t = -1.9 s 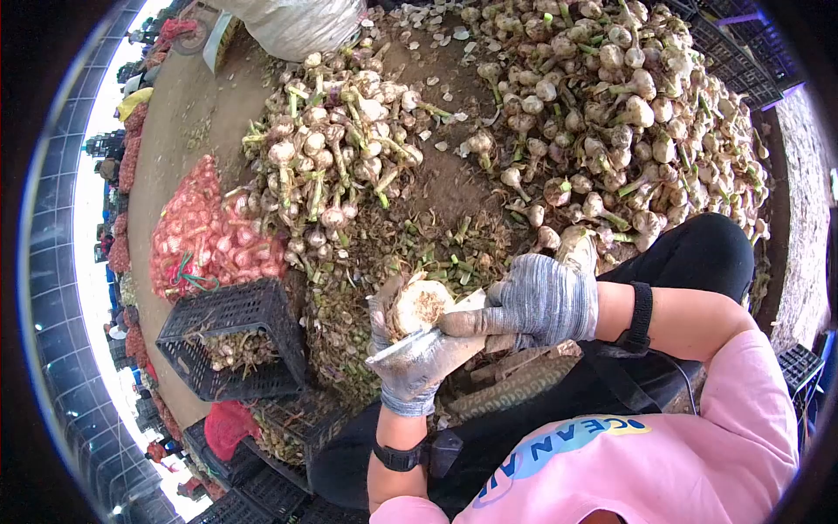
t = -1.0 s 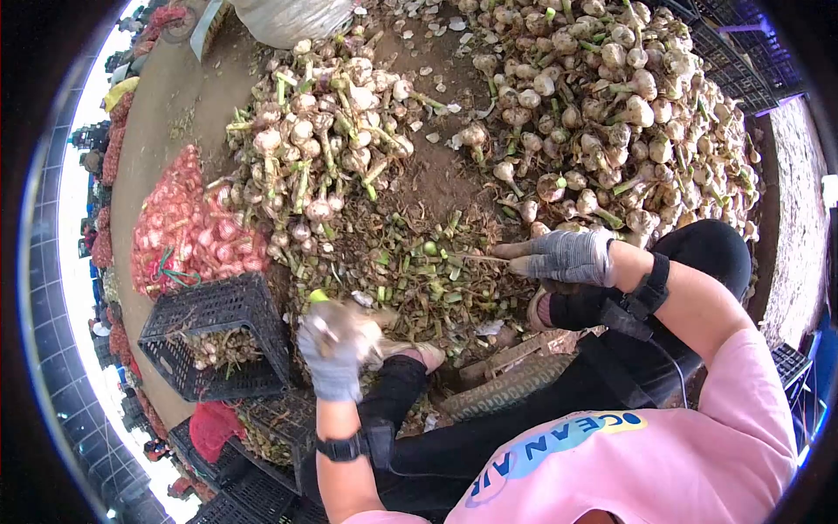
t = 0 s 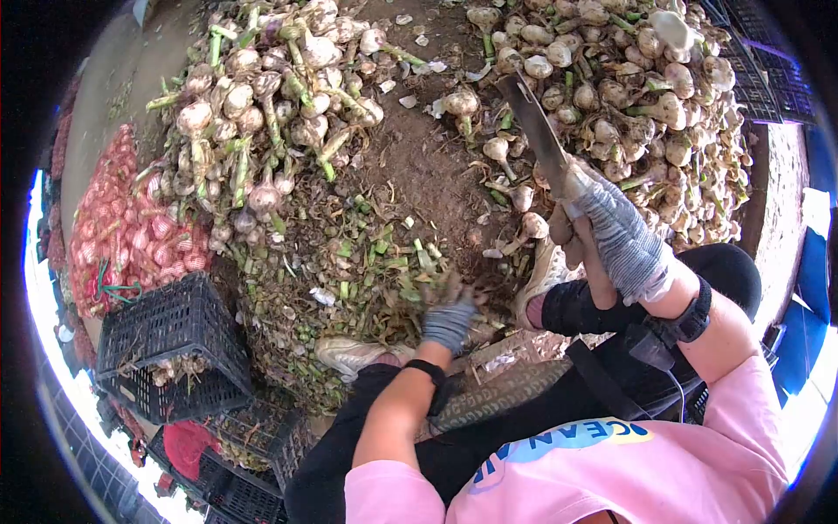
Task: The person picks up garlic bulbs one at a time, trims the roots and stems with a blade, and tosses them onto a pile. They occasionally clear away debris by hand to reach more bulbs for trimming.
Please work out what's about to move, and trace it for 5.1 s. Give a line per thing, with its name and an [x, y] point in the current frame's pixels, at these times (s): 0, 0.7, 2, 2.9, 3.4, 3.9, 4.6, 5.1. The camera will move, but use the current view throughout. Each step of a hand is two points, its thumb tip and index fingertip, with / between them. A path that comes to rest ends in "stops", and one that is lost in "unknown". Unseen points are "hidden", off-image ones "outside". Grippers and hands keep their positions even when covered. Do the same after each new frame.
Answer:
wide-bladed knife: [543, 141] [532, 140] [535, 142] [464, 232] [416, 475] [443, 449] [414, 376] [471, 307]
garlic bulb with green stem: hidden [582, 82] [539, 143] stops
garlic bulb: hidden hidden [361, 158] [347, 245] [382, 412] [404, 413] outside [716, 128]
garlic stem and root scraps: [403, 272] [347, 241] [278, 287] stops
left hand: [465, 308]/[470, 292] [432, 229]/[427, 203] [380, 215]/[374, 181] [330, 234]/[337, 224] [441, 392]/[397, 367] [449, 386]/[404, 360] [320, 503]/[275, 444] [453, 290]/[399, 245]
right hand: [569, 181]/[554, 200] [570, 171]/[538, 191] [570, 175]/[542, 157] [511, 275]/[491, 217] [494, 449]/[434, 460] [510, 435]/[456, 418] [490, 435]/[442, 370] [472, 324]/[460, 292]

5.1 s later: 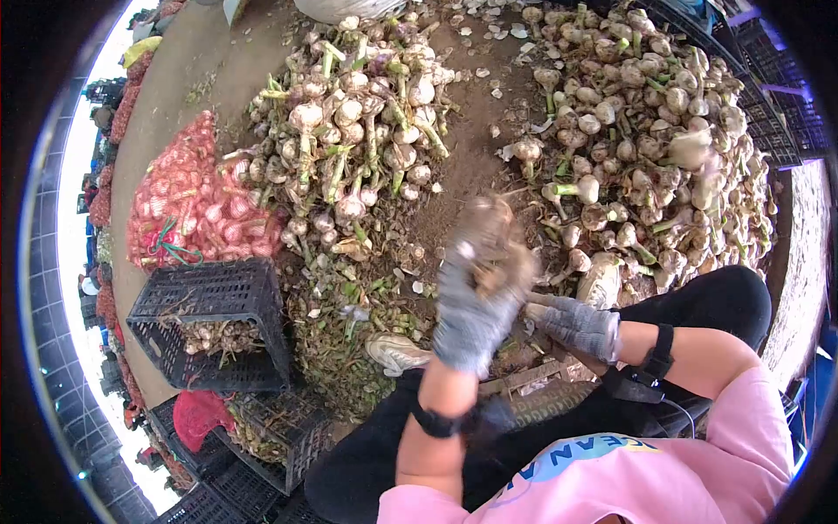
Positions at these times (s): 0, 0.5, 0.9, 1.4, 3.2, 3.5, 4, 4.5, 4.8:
wide-bladed knife: [526, 304] [507, 272] [485, 327] [509, 402] [510, 278] [517, 274] [486, 396] [502, 375] [502, 370]
garlic bulb: hidden [359, 265] [422, 299] [488, 343] hidden hidden hidden hidden hidden
garlic bulb: hidden hidden hidden hidden [336, 155] [401, 236] [462, 333] [473, 328] [471, 328]
left hand: [526, 262]/[494, 223] [343, 247]/[352, 255] [461, 335]/[409, 267] [542, 366]/[473, 308] [344, 140]/[325, 147] [371, 231]/[388, 218] [490, 358]/[458, 302] [525, 346]/[475, 299] [523, 341]/[474, 304]
right hand: [528, 314]/[517, 295] [526, 289]/[518, 270] [544, 348]/[516, 299] [559, 407]/[528, 367] [547, 292]/[532, 271] [560, 303]/[540, 266] [546, 402]/[509, 366] [555, 390]/[523, 342] [547, 356]/[516, 340]

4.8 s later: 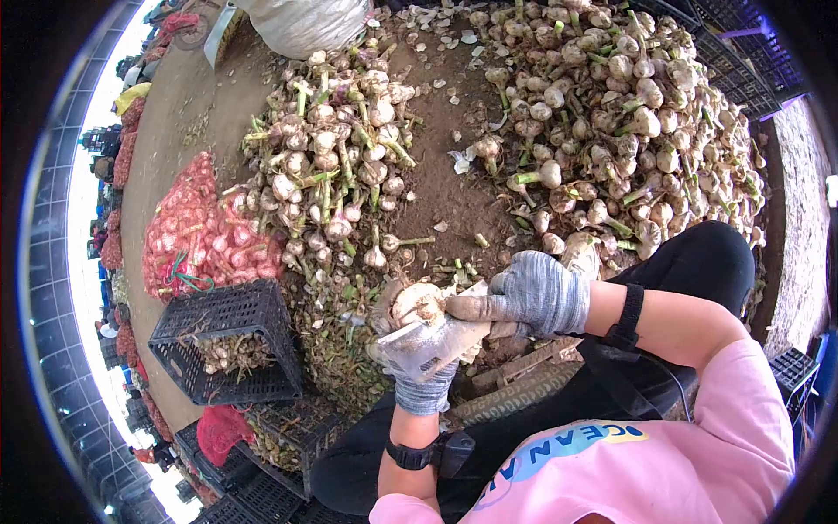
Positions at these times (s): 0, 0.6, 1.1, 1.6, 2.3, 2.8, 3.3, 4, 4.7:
wide-bladed knife: [439, 337] [448, 285] [479, 270] [471, 259] [448, 278] [430, 349] [437, 339] [441, 311] [473, 257]
garlic bulb: [419, 307] [444, 359] [389, 303] [596, 87] hidden hidden hidden hidden hidden
garlic bulb: [375, 258] [375, 258] [375, 258] [372, 250] [388, 293] [426, 301] [428, 303] [435, 358] hidden
left hand: [466, 314]/[411, 282] [445, 356]/[441, 338] [385, 281]/[381, 272] [386, 266]/[369, 240] [420, 309]/[392, 272] [490, 335]/[473, 287] [474, 326]/[437, 284] [469, 339]/[445, 332] [395, 240]/[364, 246]
right hand: [487, 325]/[443, 307] [497, 296]/[473, 266] [505, 277]/[497, 257] [500, 268]/[489, 248] [501, 300]/[472, 256] [494, 362]/[441, 321] [495, 340]/[447, 305] [494, 330]/[451, 279] [500, 265]/[499, 257]

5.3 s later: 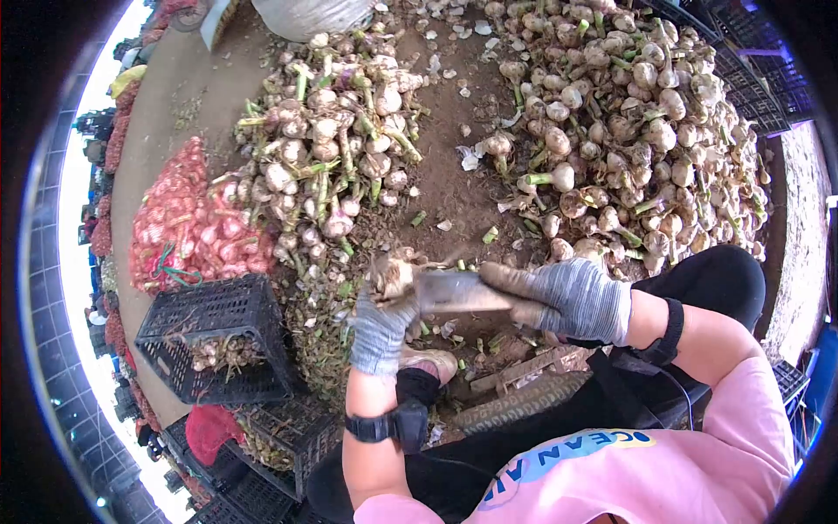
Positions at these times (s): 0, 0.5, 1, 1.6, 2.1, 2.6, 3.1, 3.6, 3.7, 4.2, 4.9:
wide-bladed knife: [465, 292] [460, 381] [505, 200] [512, 281] [479, 280] [468, 269] [457, 276] [451, 364] [450, 374] [454, 371] [452, 329]
garlic bulb: [394, 276] [431, 329] [417, 373] [415, 359] hidden hidden hidden hidden hidden hidden hidden
garlic bulb with green stem: hidden hidden hidden hidden hidden [317, 205] [397, 275] [426, 310] [431, 315] [439, 332] [448, 398]
left hand: [420, 287]/[410, 262] [492, 357]/[476, 312] [460, 359]/[420, 330] [430, 337]/[415, 344] [352, 158]/[326, 157] [313, 191]/[307, 198] [415, 293]/[370, 249] [495, 352]/[463, 301] [516, 356]/[485, 312] [506, 350]/[426, 297] [482, 392]/[455, 383]
right hand: [518, 312]/[491, 268] [524, 386]/[477, 345] [539, 238]/[528, 193] [539, 295]/[530, 276] [513, 292]/[506, 274] [500, 283]/[493, 262] [505, 302]/[482, 254] [519, 375]/[471, 336] [518, 381]/[467, 349] [518, 390]/[467, 359] [513, 346]/[470, 306]

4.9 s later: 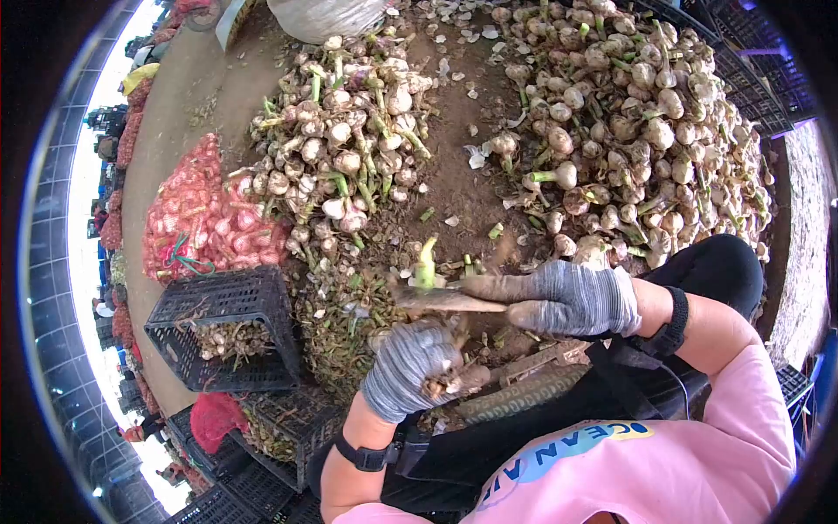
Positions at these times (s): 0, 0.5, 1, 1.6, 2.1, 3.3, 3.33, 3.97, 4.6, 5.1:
wide-bladed knife: [452, 301] [482, 293] [475, 269] [452, 285] [444, 353] [479, 272] [477, 270] [473, 252] [443, 340] [510, 200]
garlic bulb with green stem: [448, 375] [462, 227] [474, 105] stops
garlic bulb: [334, 208] [334, 208] [334, 207] [385, 269] [435, 313] hidden hidden hidden hidden hidden
large garlic bulb: hidden hidden hidden [371, 226] [371, 226] [371, 226] [371, 226] [384, 258] [438, 284] [441, 278]
white garlic bulb: hidden hidden hidden hidden hidden hidden hidden [399, 288] [467, 361] [466, 334]
left hand: [481, 369]/[456, 360] [432, 253]/[420, 216] [332, 197]/[337, 217] [391, 276]/[379, 247] [503, 338]/[460, 279] [365, 270]/[357, 242] [367, 263]/[362, 232] [403, 254]/[387, 251] [490, 320]/[478, 276] [457, 298]/[452, 274]
right hand: [508, 317]/[469, 282] [512, 301]/[500, 291] [503, 278]/[492, 260] [508, 303]/[479, 266] [507, 359]/[456, 330] [515, 284]/[504, 268] [513, 283]/[502, 265] [506, 270]/[496, 247] [516, 345]/[466, 300] [531, 263]/[526, 219]

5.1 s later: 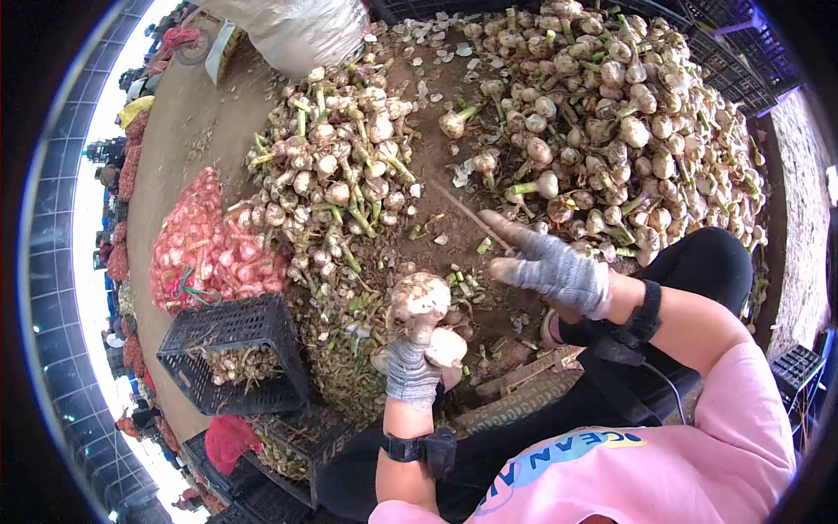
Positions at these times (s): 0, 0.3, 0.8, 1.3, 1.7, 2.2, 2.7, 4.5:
wide-bladed knife: [474, 220] [514, 203] [534, 183] [559, 156] [439, 313] outside outside [436, 362]
large garlic bulb: [420, 297] [425, 238] [700, 95] [490, 209] [453, 354] [310, 460] [305, 512] [327, 408]
white garlic bulb: [445, 347] [473, 277] hidden hidden hidden hidden hidden hidden
left hand: [433, 315]/[430, 292] [445, 255]/[445, 225] [687, 86]/[703, 77] [499, 214]/[492, 183] [388, 346]/[436, 335] [346, 500]/[284, 441] outside [300, 399]/[306, 381]
right hand: [495, 278]/[494, 236] [511, 240]/[513, 211] [526, 218]/[500, 208] [574, 212]/[549, 169] [488, 372]/[446, 285] outside outside [468, 383]/[453, 348]

